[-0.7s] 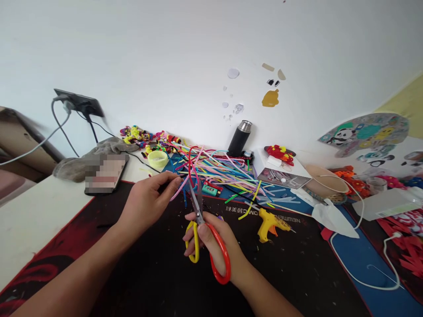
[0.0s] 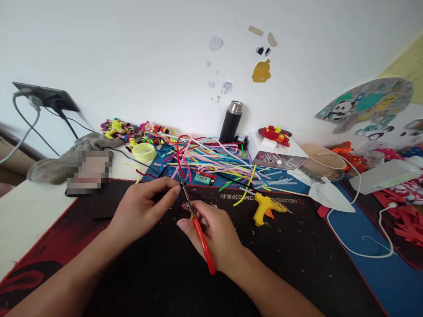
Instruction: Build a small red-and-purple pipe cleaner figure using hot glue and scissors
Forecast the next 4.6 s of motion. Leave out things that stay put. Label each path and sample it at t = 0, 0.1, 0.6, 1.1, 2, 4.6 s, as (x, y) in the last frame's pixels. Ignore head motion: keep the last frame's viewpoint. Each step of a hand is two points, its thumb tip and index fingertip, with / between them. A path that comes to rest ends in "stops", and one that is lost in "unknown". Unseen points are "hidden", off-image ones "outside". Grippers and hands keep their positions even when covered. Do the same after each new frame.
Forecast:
red and yellow handled scissors: (196, 221) (196, 222) (196, 222) (196, 222) (196, 220) (182, 228)
right hand: (177, 221)/(180, 213) (177, 222)/(180, 213) (176, 221)/(181, 214) (178, 221)/(181, 213) (175, 221)/(183, 213) (164, 224)/(170, 238)

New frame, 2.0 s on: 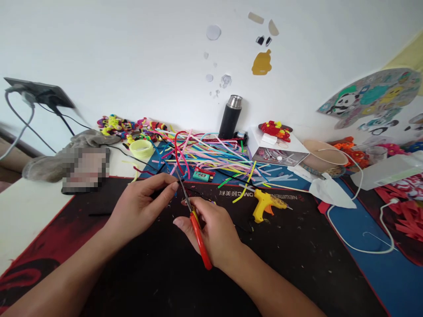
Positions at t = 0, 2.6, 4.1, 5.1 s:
red and yellow handled scissors: (194, 217) (179, 225) (189, 219) (185, 220)
black pipe cleaner: (154, 193) hidden (139, 209) (138, 174)
right hand: (172, 218)/(180, 210) (160, 222)/(168, 235) (214, 190)/(160, 228) (184, 209)/(166, 222)

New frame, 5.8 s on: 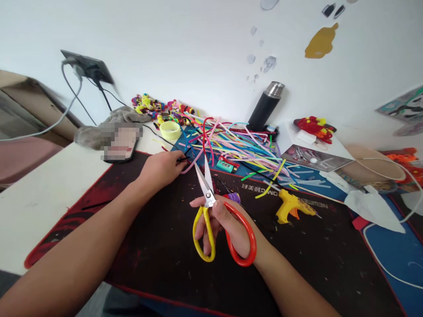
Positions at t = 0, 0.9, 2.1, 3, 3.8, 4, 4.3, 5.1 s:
red and yellow handled scissors: (213, 206) (218, 200) (222, 194) (220, 196) (218, 198) (215, 199) (215, 198) (213, 204)
black pipe cleaner: (181, 160) (188, 181) (178, 163) (180, 164) (181, 165) (177, 163) (180, 164) (181, 173)
left hand: (184, 161)/(182, 162) (194, 186)/(192, 187) (188, 162)/(185, 171) (188, 164)/(185, 173) (188, 165)/(184, 173) (190, 163)/(186, 171) (194, 163)/(190, 171) (204, 174)/(197, 182)
right hand: (213, 199)/(189, 206) (219, 191)/(197, 198) (225, 184)/(203, 192) (219, 185)/(202, 193) (214, 190)/(200, 196) (211, 193)/(199, 197) (208, 194)/(197, 198) (199, 201)/(195, 203)

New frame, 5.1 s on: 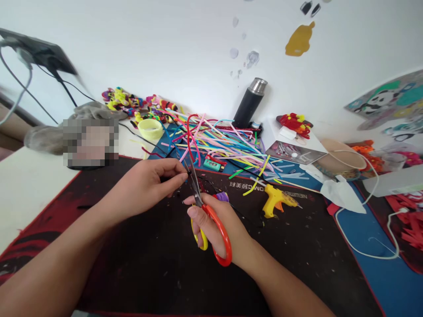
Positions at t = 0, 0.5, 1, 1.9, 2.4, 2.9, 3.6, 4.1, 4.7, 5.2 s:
red and yellow handled scissors: (202, 208) (201, 209) (203, 205) (210, 201) (211, 199) (214, 197) (206, 205) (205, 206) (203, 210) (200, 213)
black pipe cleaner: (165, 178) (166, 179) (160, 175) (173, 189) (172, 171) (177, 176) (169, 174) (166, 176) (165, 179) (163, 180)
left hand: (190, 177)/(184, 185) (189, 179)/(183, 188) (184, 176)/(180, 181) (179, 194)/(179, 197) (190, 177)/(185, 181) (198, 184)/(186, 189) (192, 172)/(185, 184) (189, 173)/(184, 187) (191, 175)/(186, 192) (188, 177)/(186, 192)
right hand: (186, 206)/(183, 207) (182, 211)/(183, 206) (184, 208)/(185, 205) (193, 199)/(191, 202) (196, 197)/(193, 200) (199, 195)/(195, 195) (190, 206)/(189, 201) (188, 209)/(188, 203) (185, 214)/(186, 204) (181, 215)/(184, 204)

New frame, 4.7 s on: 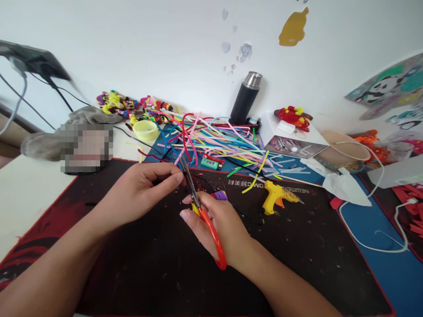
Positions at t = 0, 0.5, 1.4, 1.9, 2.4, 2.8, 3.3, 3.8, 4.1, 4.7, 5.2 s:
right hand: (181, 214)/(182, 205) (177, 216)/(181, 204) (175, 216)/(182, 206) (176, 216)/(183, 207) (175, 217)/(183, 207) (173, 219)/(183, 207) (173, 219)/(186, 212) (175, 221)/(185, 213) (170, 226)/(185, 210) (169, 227)/(184, 209) (170, 222)/(179, 202)

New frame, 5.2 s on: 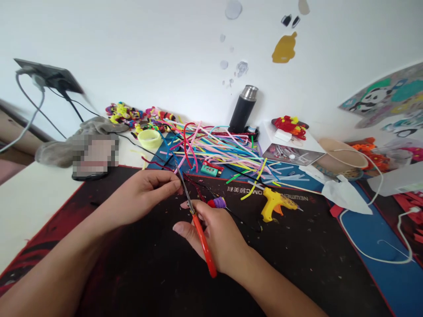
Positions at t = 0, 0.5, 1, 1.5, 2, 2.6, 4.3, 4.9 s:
red and yellow handled scissors: (195, 217) (195, 220) (190, 219) (192, 221) (194, 224) (194, 223) (190, 225) (183, 221)
black pipe cleaner: (157, 186) (155, 188) (154, 188) (155, 188) (153, 188) (155, 187) (151, 189) (147, 194)
left hand: (186, 185)/(180, 199) (183, 183)/(180, 199) (181, 183)/(175, 200) (182, 183)/(178, 201) (182, 184)/(177, 203) (183, 184)/(180, 201) (175, 190)/(165, 204) (167, 198)/(150, 215)
right hand: (170, 227)/(180, 208) (162, 239)/(178, 212) (161, 259)/(176, 210) (167, 252)/(175, 210) (161, 245)/(177, 211) (163, 235)/(177, 213) (170, 229)/(178, 230) (162, 225)/(168, 233)

